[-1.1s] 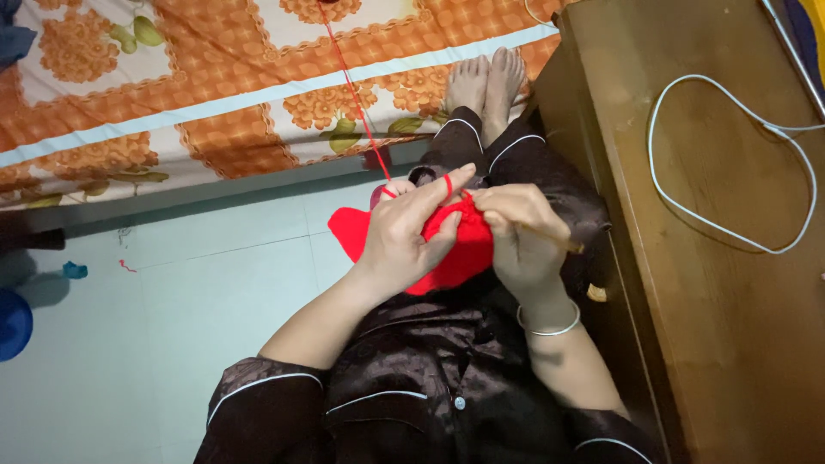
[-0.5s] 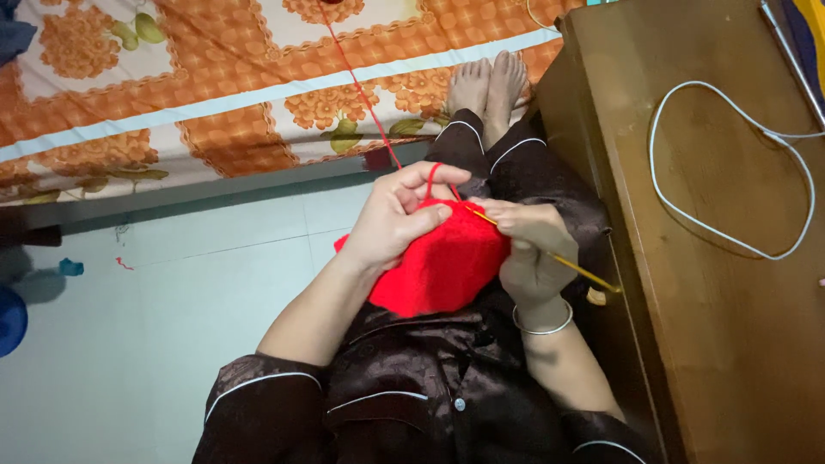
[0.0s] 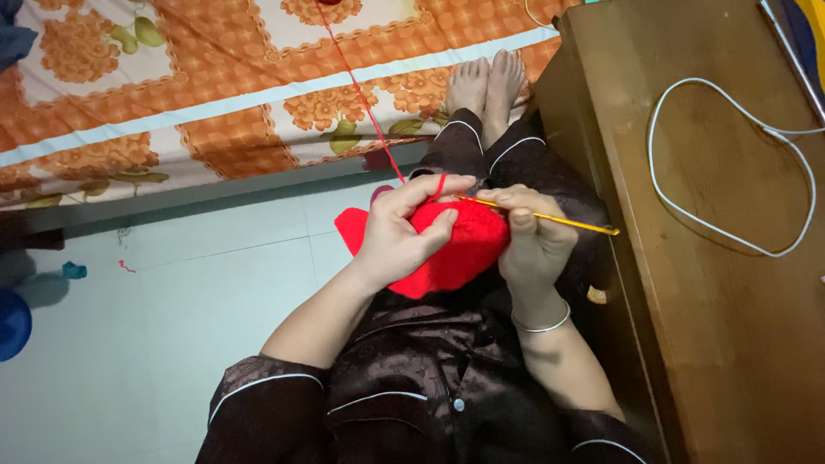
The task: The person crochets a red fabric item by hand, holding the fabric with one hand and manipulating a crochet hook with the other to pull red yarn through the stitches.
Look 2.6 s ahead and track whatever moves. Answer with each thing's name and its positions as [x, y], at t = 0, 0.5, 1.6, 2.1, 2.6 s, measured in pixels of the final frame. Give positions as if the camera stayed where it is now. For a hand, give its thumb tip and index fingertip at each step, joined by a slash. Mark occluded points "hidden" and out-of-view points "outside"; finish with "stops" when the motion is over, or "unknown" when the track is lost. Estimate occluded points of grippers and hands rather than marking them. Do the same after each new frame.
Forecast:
gold crochet hook: [536, 215] [522, 207] [547, 205] [555, 192] [535, 209]
right hand: [522, 209]/[503, 208] [505, 196]/[493, 188] [536, 204]/[510, 205] [561, 190]/[531, 194] [520, 206]/[498, 202]

